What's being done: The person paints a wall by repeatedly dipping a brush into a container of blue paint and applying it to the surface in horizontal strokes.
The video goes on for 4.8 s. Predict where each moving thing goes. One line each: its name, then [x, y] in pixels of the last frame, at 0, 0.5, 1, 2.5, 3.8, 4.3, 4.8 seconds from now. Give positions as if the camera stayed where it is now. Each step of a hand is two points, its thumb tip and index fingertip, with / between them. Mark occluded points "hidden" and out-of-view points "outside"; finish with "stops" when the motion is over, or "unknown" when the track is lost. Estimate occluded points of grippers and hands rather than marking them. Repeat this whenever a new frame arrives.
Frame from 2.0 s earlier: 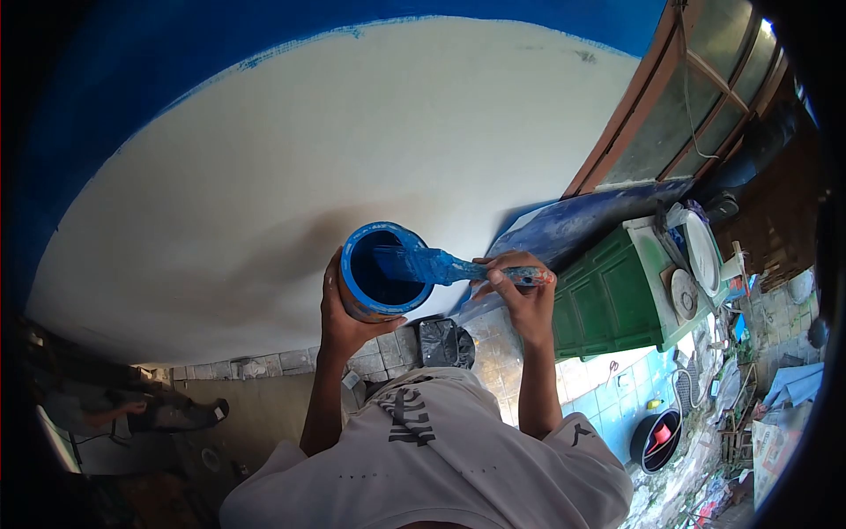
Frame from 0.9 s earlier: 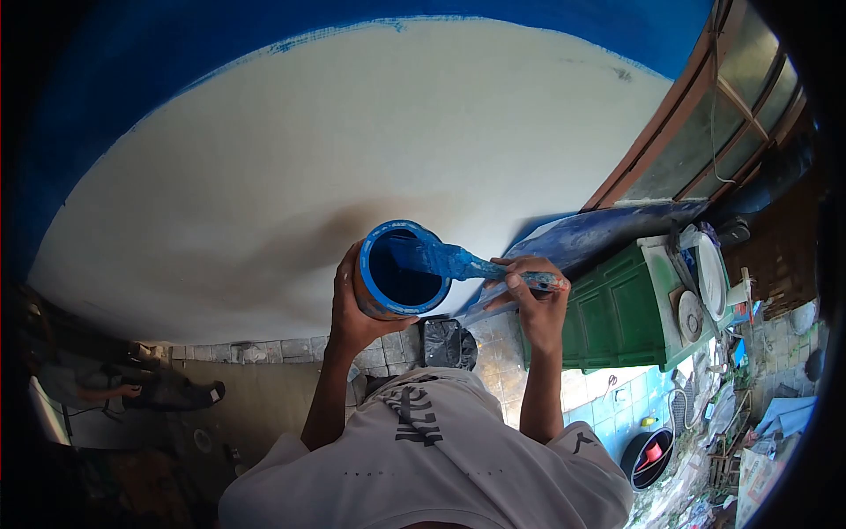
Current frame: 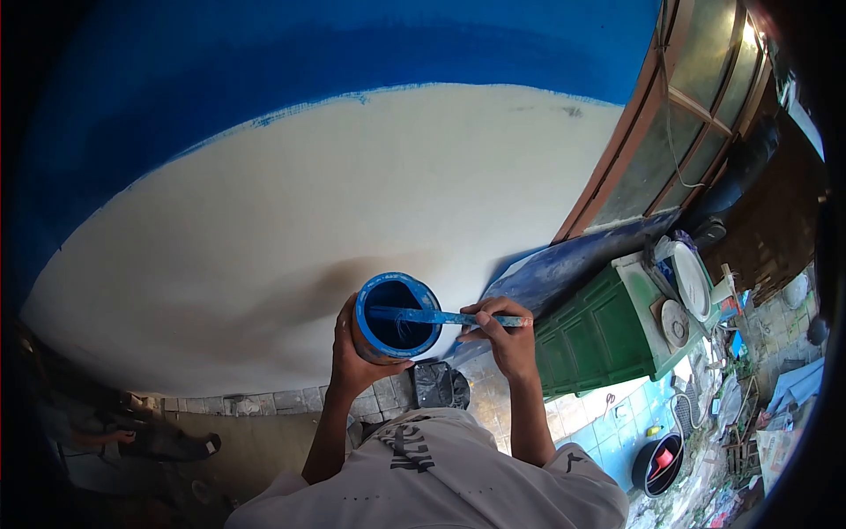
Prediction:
paintbrush: [443, 317] [455, 322] [449, 317] [445, 312] [430, 330] [442, 327] [465, 310]
right hand: [477, 315]/[476, 318] [477, 331]/[469, 322] [477, 328]/[471, 314] [491, 310]/[484, 306] [454, 339]/[451, 323] [477, 334]/[467, 317] [518, 306]/[501, 298]

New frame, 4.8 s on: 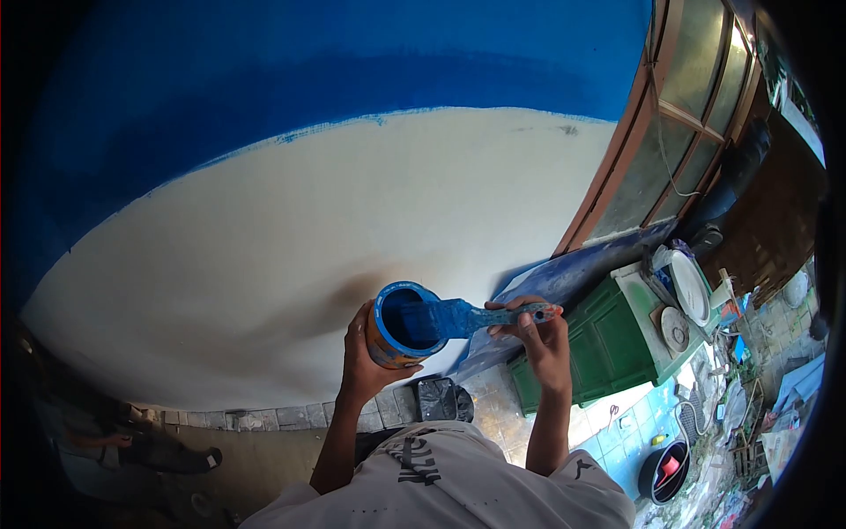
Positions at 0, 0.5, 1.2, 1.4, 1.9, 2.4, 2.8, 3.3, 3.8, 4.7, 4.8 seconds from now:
can of blue paint: [406, 324] [400, 298] [409, 318] [412, 319] [413, 323] [415, 327] [425, 335] stops
paintbrush: [473, 317] [517, 209] [488, 91] [487, 92] [492, 44] [486, 78] [514, 83] [610, 101] [660, 124] [681, 146] [663, 140]
left hand: [420, 370]/[371, 303] [424, 350]/[358, 283] [431, 367]/[373, 299] [432, 368]/[374, 300] unknown
right hand: [522, 312]/[506, 306] [593, 239]/[576, 219] [572, 109]/[547, 87] [573, 109]/[547, 87] [599, 77]/[570, 50] [577, 97]/[550, 76] [594, 105]/[572, 84] [667, 127]/[647, 109] [697, 149]/[688, 135] [686, 160]/[690, 150] [663, 157]/[670, 146]

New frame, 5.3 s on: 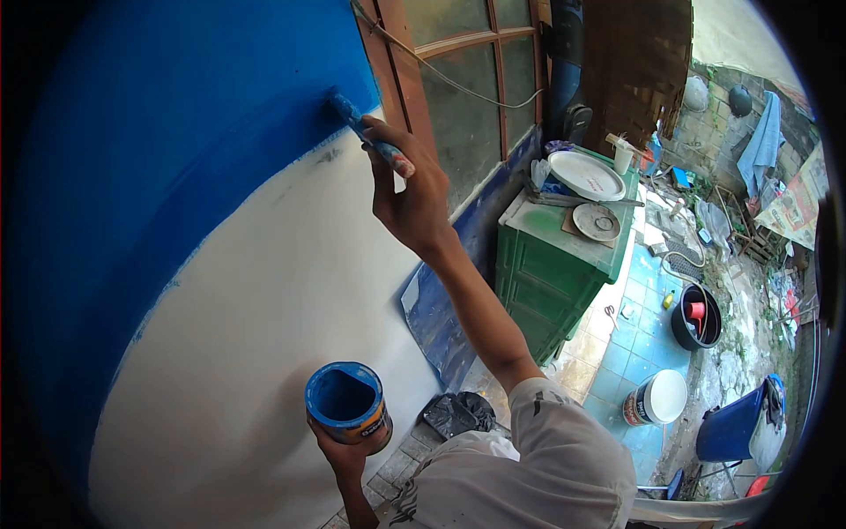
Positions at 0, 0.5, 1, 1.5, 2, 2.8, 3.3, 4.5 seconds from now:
can of blue paint: [348, 403] [350, 401] [342, 404] [341, 403] [340, 402] [330, 445] [302, 485] [293, 502]
paintbrush: [364, 127] [394, 116] [410, 78] [398, 78] [376, 109] [134, 338] [144, 314] [114, 316]
left hand: [385, 431]/[316, 401] [386, 430]/[317, 399] [378, 432]/[313, 403] [378, 431]/[313, 403] [378, 432]/[314, 401] [367, 476]/[302, 442] [339, 514]/[277, 479] outside/[270, 495]
right hand: [385, 141]/[379, 125] [400, 135]/[401, 122] [417, 78]/[418, 69] [419, 73]/[419, 65] [385, 116]/[383, 106] [154, 362]/[129, 348] [165, 331]/[159, 316] [135, 343]/[126, 312]

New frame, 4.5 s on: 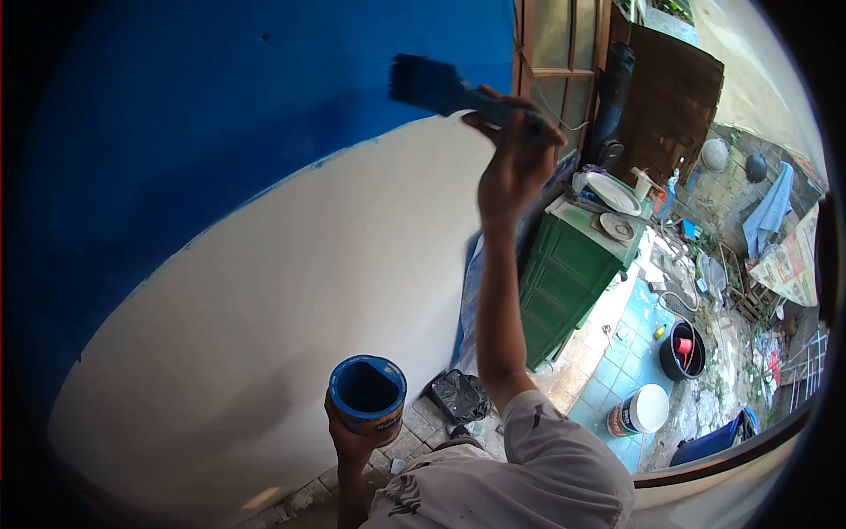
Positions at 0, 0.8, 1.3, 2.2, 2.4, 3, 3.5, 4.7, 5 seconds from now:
can of blue paint: [368, 394] [395, 351] [394, 344] [397, 340] [397, 339] [399, 332] [398, 334] [393, 356] [403, 352]
paintbrush: [468, 98] [533, 63] [565, 57] [550, 57] [540, 60] [533, 58] [518, 59] [471, 72] [415, 61]
left hand: [398, 429]/[340, 387] [421, 386]/[372, 345] [421, 380]/[368, 336] [424, 376]/[372, 332] [424, 374]/[372, 329] [424, 368]/[374, 323] [423, 370]/[375, 323] [413, 395]/[368, 340] [420, 392]/[378, 335]
right hand: [512, 111]/[508, 98] [543, 60]/[540, 59] [577, 57]/[575, 55] [558, 57]/[554, 54] [553, 58]/[550, 55] [543, 57]/[541, 53] [522, 57]/[522, 55] [482, 73]/[479, 69] [459, 52]/[437, 49]

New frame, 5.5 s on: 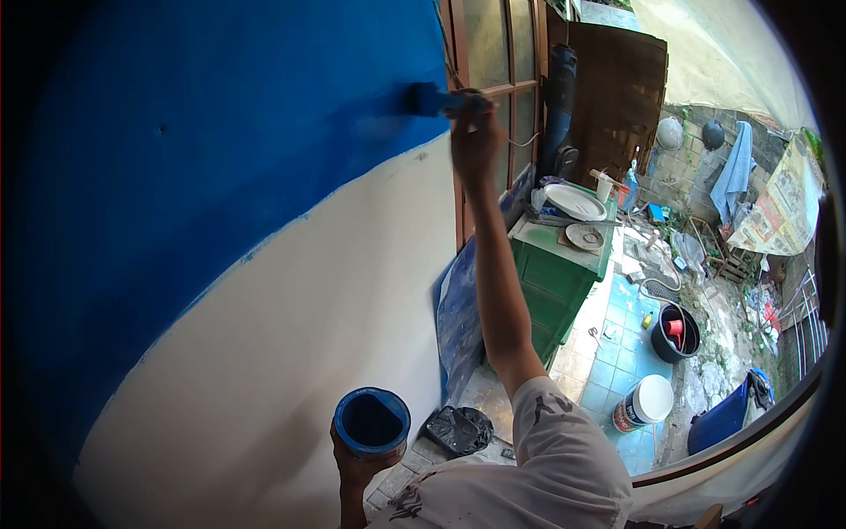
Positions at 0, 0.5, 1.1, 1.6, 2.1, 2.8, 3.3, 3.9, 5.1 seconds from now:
can of blue paint: [371, 422] [387, 415] [388, 409] [372, 426] [380, 426] [365, 439] [342, 458] [336, 480] [317, 494]
paintbrush: [447, 102] [456, 90] [280, 140] [262, 159] [316, 109] [413, 128] [264, 180] [135, 292] [405, 106]
left hand: [401, 459]/[348, 414] [417, 449]/[363, 406] [424, 435]/[361, 407] [414, 441]/[350, 429] [420, 438]/[358, 430] [407, 454]/[342, 440] [383, 479]/[320, 459] [375, 507]/[316, 478] [353, 517]/[301, 492]
right hand: [464, 100]/[459, 98] [494, 85]/[480, 86] [295, 131]/[287, 117] [280, 122]/[265, 116] [370, 73]/[357, 67] [451, 133]/[446, 128] [324, 162]/[323, 152] [152, 286]/[149, 275] [450, 97]/[445, 96]

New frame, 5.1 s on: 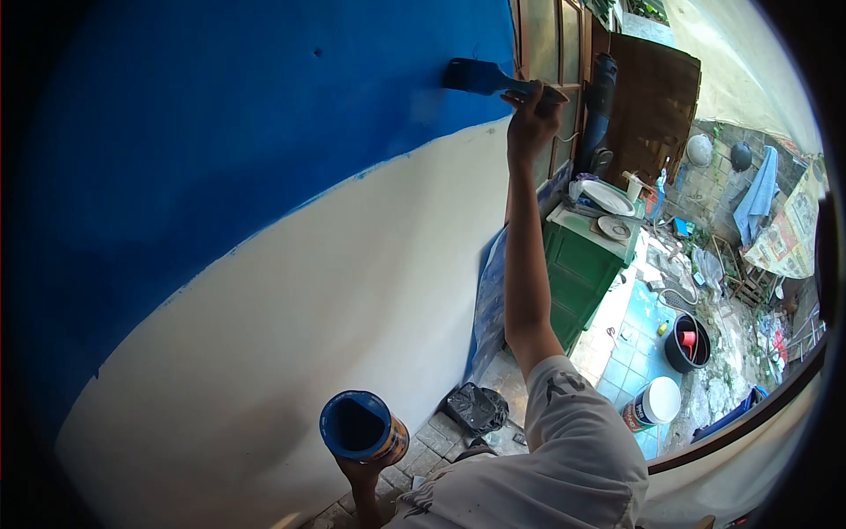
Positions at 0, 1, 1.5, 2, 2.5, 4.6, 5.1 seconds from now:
can of blue paint: [362, 427] [362, 432] [357, 437] [364, 443] [369, 432] [341, 467] [338, 475]
paintbrush: [502, 83] [304, 175] [243, 188] [464, 119] [256, 234] [136, 269] [391, 120]
left hand: [396, 453]/[345, 425] [395, 457]/[345, 430] [394, 462]/[341, 434] [403, 464]/[351, 440] [406, 456]/[354, 432] outside [381, 488]/[314, 480]
right hand: [536, 82]/[530, 82] [329, 167]/[316, 161] [247, 223]/[244, 203] [465, 117]/[463, 112] [267, 256]/[264, 233] [159, 305]/[138, 275] [415, 110]/[407, 109]

